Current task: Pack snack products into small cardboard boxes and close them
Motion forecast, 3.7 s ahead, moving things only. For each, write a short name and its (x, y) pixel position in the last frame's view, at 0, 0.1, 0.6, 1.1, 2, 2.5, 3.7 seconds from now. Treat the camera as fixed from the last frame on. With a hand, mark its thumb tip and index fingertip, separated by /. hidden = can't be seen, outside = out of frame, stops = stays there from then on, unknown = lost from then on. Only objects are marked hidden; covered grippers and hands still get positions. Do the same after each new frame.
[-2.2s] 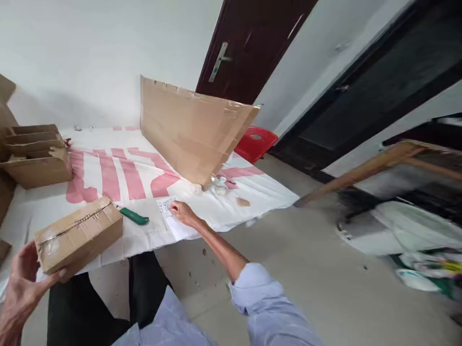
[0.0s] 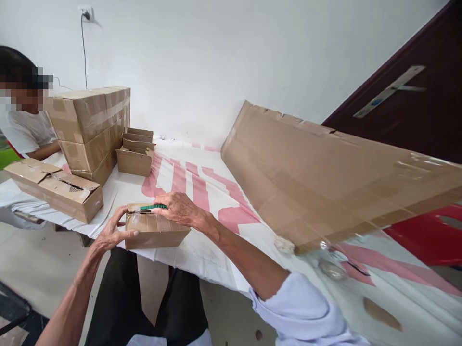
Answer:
green utility knife: (154, 207) (152, 206) (176, 206) (200, 223) (200, 234) stops
left hand: (137, 230)/(135, 208) (137, 230)/(136, 208) (135, 229)/(134, 209) (135, 231)/(131, 199) (138, 236)/(132, 201) (134, 223)/(133, 205) (128, 223)/(133, 215)
right hand: (153, 209)/(155, 211) (150, 209)/(155, 211) (171, 209)/(180, 209) (200, 225)/(197, 222) (138, 215)/(134, 220) (136, 215)/(137, 224) (135, 219)/(134, 230)

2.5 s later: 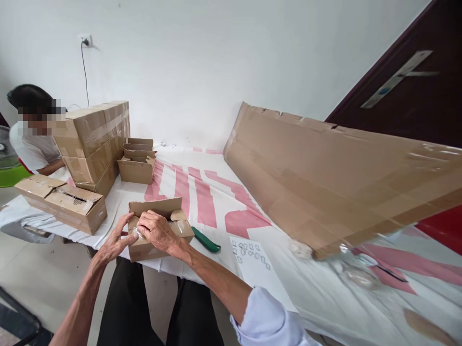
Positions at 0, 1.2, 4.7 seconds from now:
left hand: (137, 233)/(136, 215) (131, 233)/(136, 225) (143, 247)/(136, 226)

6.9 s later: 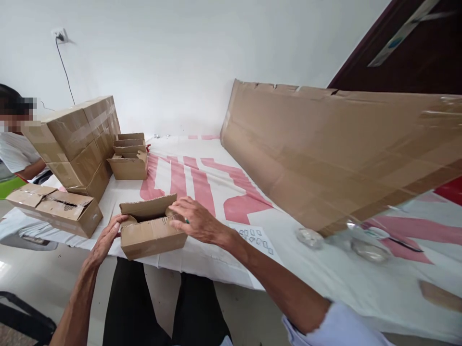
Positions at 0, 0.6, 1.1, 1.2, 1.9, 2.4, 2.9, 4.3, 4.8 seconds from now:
small brown cardboard box: (152, 230) (152, 233) (156, 232) (156, 233) (156, 233) (156, 233) (157, 232) (163, 229) (163, 229)
pink and white soft packet: hidden (156, 230) (156, 230) (156, 230) (156, 230) (155, 230) (154, 221) (147, 186) (136, 153)
left hand: (118, 223)/(128, 217) (135, 249)/(129, 213) stops
right hand: (170, 220)/(168, 214) (169, 235)/(167, 239) (177, 226)/(183, 223) (176, 231)/(180, 222) (174, 233)/(172, 225) (170, 234)/(157, 223) (173, 222)/(157, 209) (158, 179)/(158, 182) (158, 167)/(154, 138)

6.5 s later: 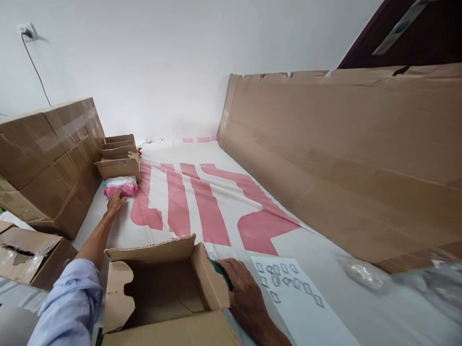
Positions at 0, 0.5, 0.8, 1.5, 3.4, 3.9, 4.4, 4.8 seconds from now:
small brown cardboard box: (166, 296) (166, 296) (159, 284) hidden (140, 255) (119, 221) (103, 195) (103, 195)
left hand: (129, 191)/(126, 189) (105, 268)/(108, 230) (127, 317)/(126, 259) unknown
right hand: (222, 276)/(211, 264) (214, 269)/(211, 263) (212, 264)/(211, 260) (216, 260)/(216, 256) unknown

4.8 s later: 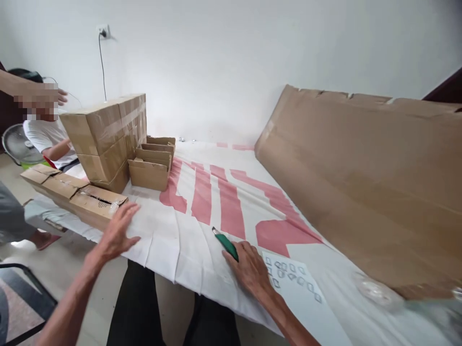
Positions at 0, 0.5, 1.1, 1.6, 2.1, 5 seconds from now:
small cardboard box with torn top seam: (101, 208) (117, 216) (161, 239) (171, 243) (180, 244) hidden
left hand: (136, 235)/(141, 207) (118, 224)/(131, 198) (132, 248)/(129, 205) (151, 259)/(138, 212) (162, 275)/(150, 217) unknown
right hand: (228, 251)/(229, 248) (201, 247)/(198, 241) (207, 241)/(201, 230) (207, 243)/(203, 233) (217, 241)/(216, 232) (309, 268)/(302, 275)

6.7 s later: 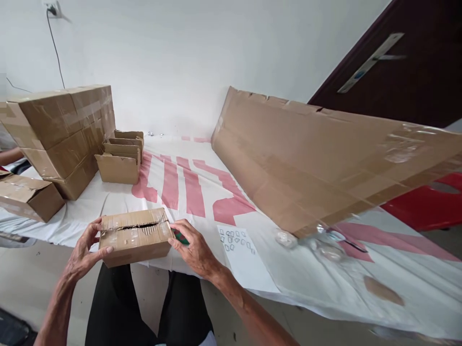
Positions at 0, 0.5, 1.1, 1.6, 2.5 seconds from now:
green utility knife: (181, 237) (181, 237) (182, 223) (171, 216) (185, 238)
left hand: (111, 244)/(104, 234) (115, 252)/(117, 229) (116, 256)/(119, 229) (116, 253)/(119, 227) (118, 251)/(113, 214)
right hand: (171, 237)/(167, 228) (167, 239)/(166, 232) (186, 229)/(185, 231) (173, 212)/(183, 222) (191, 231)/(190, 230)

